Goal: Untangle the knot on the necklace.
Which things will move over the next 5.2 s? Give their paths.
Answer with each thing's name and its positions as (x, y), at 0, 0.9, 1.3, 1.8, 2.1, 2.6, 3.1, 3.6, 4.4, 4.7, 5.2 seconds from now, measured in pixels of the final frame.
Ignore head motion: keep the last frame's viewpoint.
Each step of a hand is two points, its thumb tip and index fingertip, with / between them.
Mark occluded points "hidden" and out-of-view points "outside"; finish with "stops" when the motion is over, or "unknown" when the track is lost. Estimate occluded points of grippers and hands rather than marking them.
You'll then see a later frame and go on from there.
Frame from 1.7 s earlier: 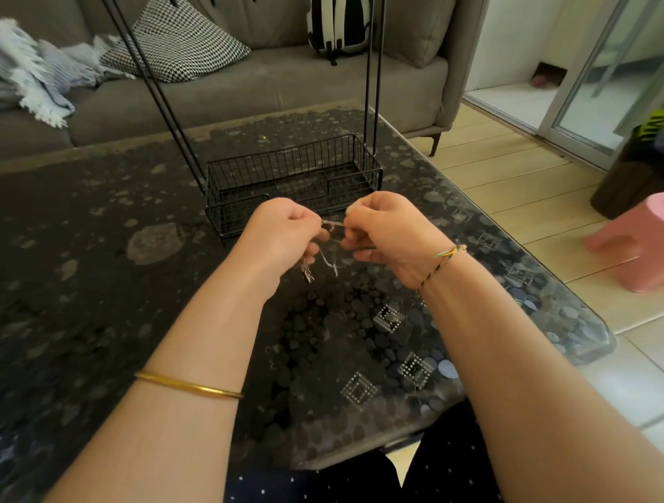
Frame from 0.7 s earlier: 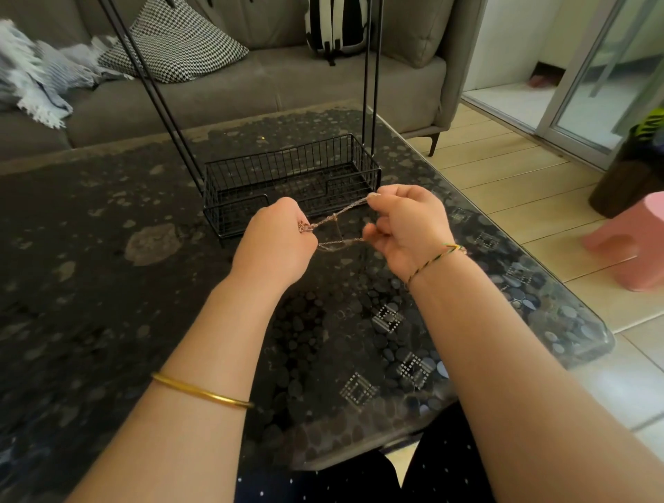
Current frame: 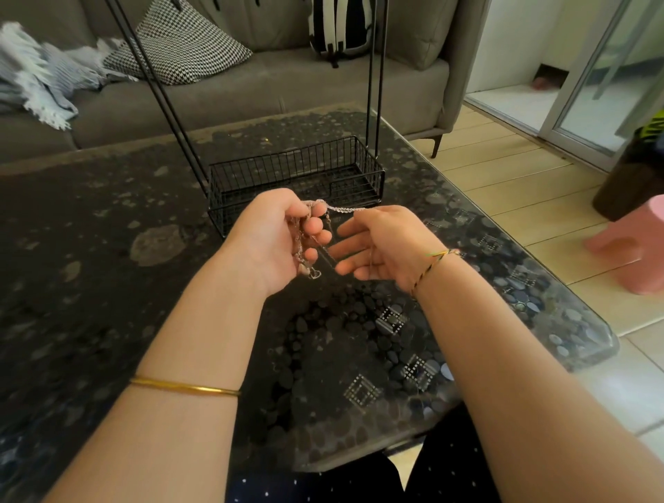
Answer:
tangled silver necklace: (313, 236) (314, 242) (326, 241) (326, 246) (325, 246) (324, 242) (321, 236) (321, 226) (327, 211) (334, 232) (332, 234)
left hand: (306, 217)/(328, 214) (307, 220)/(333, 225) (323, 218)/(326, 220) (310, 224)/(340, 213) (333, 215)/(341, 215) (313, 203)/(330, 211) (307, 203)/(325, 213) (308, 205)/(322, 210) (303, 181)/(309, 184) (322, 199)/(316, 167) (308, 213)/(303, 154)
right hand: (356, 215)/(336, 234) (355, 215)/(342, 237) (359, 210)/(336, 202) (360, 213)/(335, 196) (353, 217)/(332, 192) (358, 220)/(336, 183) (359, 205)/(346, 161) (369, 209)/(389, 171) (376, 211)/(382, 198) (367, 217)/(400, 185) (360, 222)/(388, 177)

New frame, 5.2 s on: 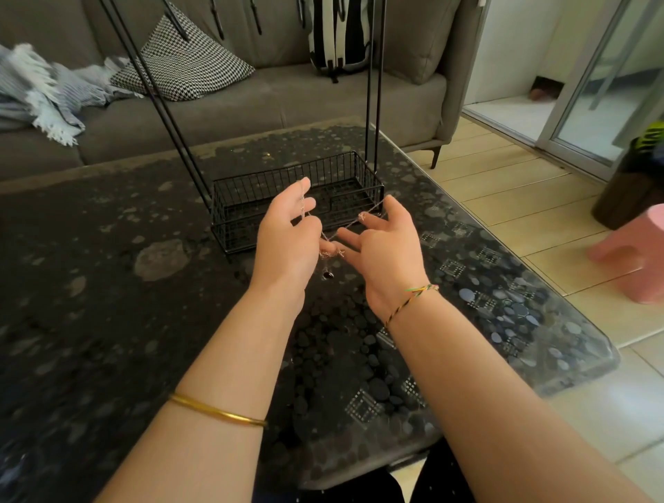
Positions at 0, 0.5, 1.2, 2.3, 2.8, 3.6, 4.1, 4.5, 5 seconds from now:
tangled silver necklace: (332, 249) (323, 264) (337, 283) (346, 286) (349, 299) (326, 294) (326, 292) (335, 291) (363, 278)
left hand: (308, 229)/(304, 171) (287, 237)/(297, 166) (312, 292)/(321, 202) (336, 293)/(343, 234) (344, 283)/(347, 237) (324, 262)/(317, 221) (333, 257)/(320, 221) (330, 261)/(326, 236) (338, 282)/(342, 266)
right hand: (360, 237)/(386, 193) (345, 269)/(353, 232) (362, 268)/(364, 226) (356, 285)/(361, 231) (364, 281)/(362, 256) (335, 254)/(340, 288) (327, 275)/(328, 281) (346, 266)/(345, 273) (393, 245)/(389, 244)

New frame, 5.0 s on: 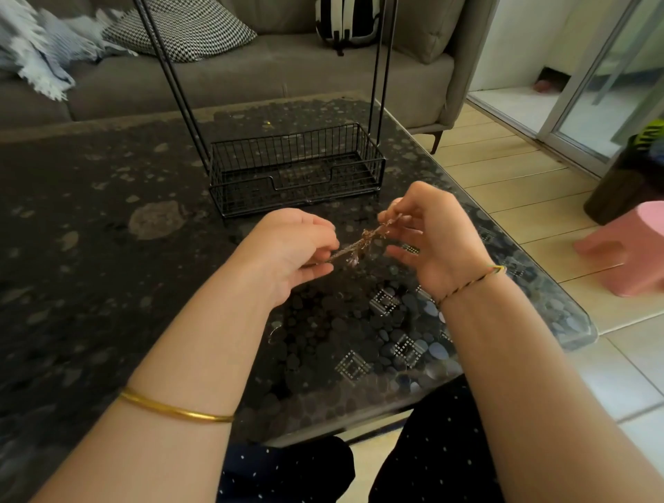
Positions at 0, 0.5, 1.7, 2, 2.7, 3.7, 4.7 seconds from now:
tangled silver necklace: (361, 244) (361, 249) (372, 264) (373, 253) (353, 242) (340, 244) (332, 232)
left hand: (336, 247)/(341, 231) (324, 232)/(331, 231) (302, 218)/(311, 215) (303, 211)/(311, 204) (298, 235)/(310, 193) (339, 231)/(355, 230) (316, 206)/(322, 208)
right hand: (393, 213)/(389, 211) (402, 204)/(391, 196) (379, 202)/(358, 183) (387, 204)/(377, 175) (397, 220)/(394, 188) (380, 218)/(367, 212) (351, 224)/(342, 227)

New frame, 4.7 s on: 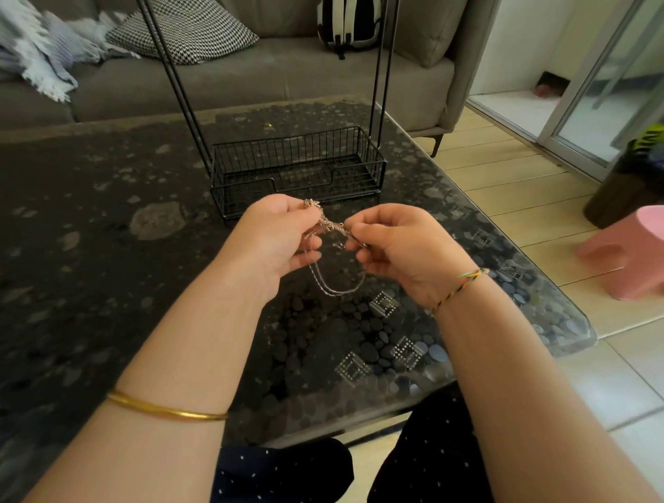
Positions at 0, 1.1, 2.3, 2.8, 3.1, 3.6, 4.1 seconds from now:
right hand: (351, 225)/(342, 228) (345, 221)/(344, 231) (370, 225)/(367, 213) (374, 218)/(346, 223) (361, 222)/(337, 225) (343, 218)/(338, 226) (367, 198)/(380, 211)

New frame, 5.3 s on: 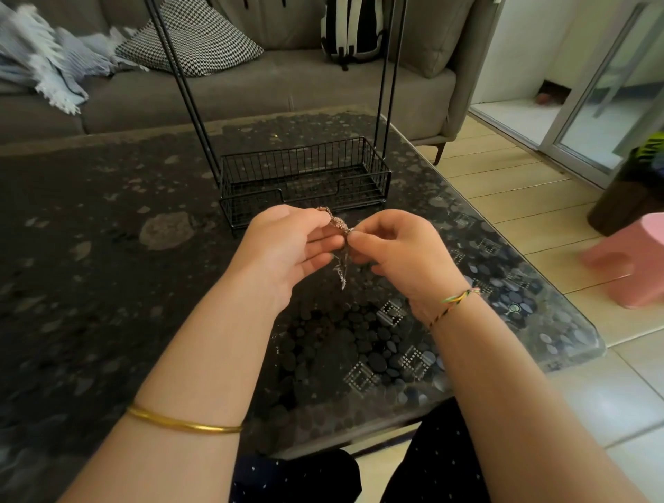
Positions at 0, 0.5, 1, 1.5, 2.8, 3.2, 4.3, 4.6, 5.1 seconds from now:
tangled silver necklace: (341, 239) (341, 236) (338, 236) (348, 250) (339, 254) (345, 254) (353, 255) (358, 259) (358, 274)
left hand: (327, 213)/(331, 211) (323, 221)/(321, 221) (311, 223)/(315, 215) (338, 254)/(353, 244) (342, 218)/(350, 229) (333, 229)/(340, 211) (322, 228)/(342, 214) (333, 221)/(342, 213) (344, 222)/(343, 208)
right hand: (347, 231)/(349, 236) (355, 218)/(357, 231) (360, 218)/(359, 224) (356, 219)/(353, 221) (347, 225)/(347, 230) (356, 219)/(356, 221) (374, 216)/(369, 217) (373, 213)/(374, 213) (355, 217)/(354, 227)

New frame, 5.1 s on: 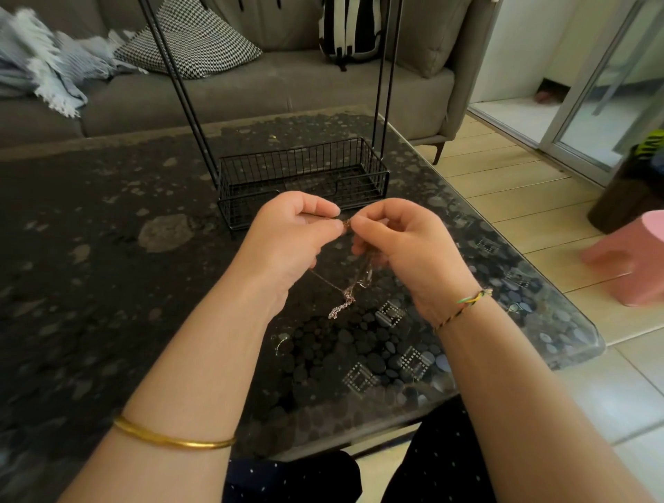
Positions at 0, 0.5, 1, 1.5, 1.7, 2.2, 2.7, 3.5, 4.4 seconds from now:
tangled silver necklace: (356, 275) (361, 278) (361, 282) (349, 283) (344, 282) (354, 278) (366, 283) (369, 285) (369, 289)
left hand: (341, 223)/(340, 209) (346, 219)/(350, 216) (348, 220)/(357, 230) (336, 224)/(344, 226) (340, 235)/(352, 226) (343, 236)/(364, 219) (335, 224)/(349, 207) (346, 231)/(357, 223) (337, 225)/(349, 226)
right hand: (352, 217)/(351, 228) (356, 214)/(352, 223) (363, 226)/(358, 230) (362, 199)/(365, 241) (378, 192)/(382, 226) (375, 212)/(373, 223) (351, 225)/(349, 234) (352, 228)/(351, 240) (348, 226)/(347, 249)

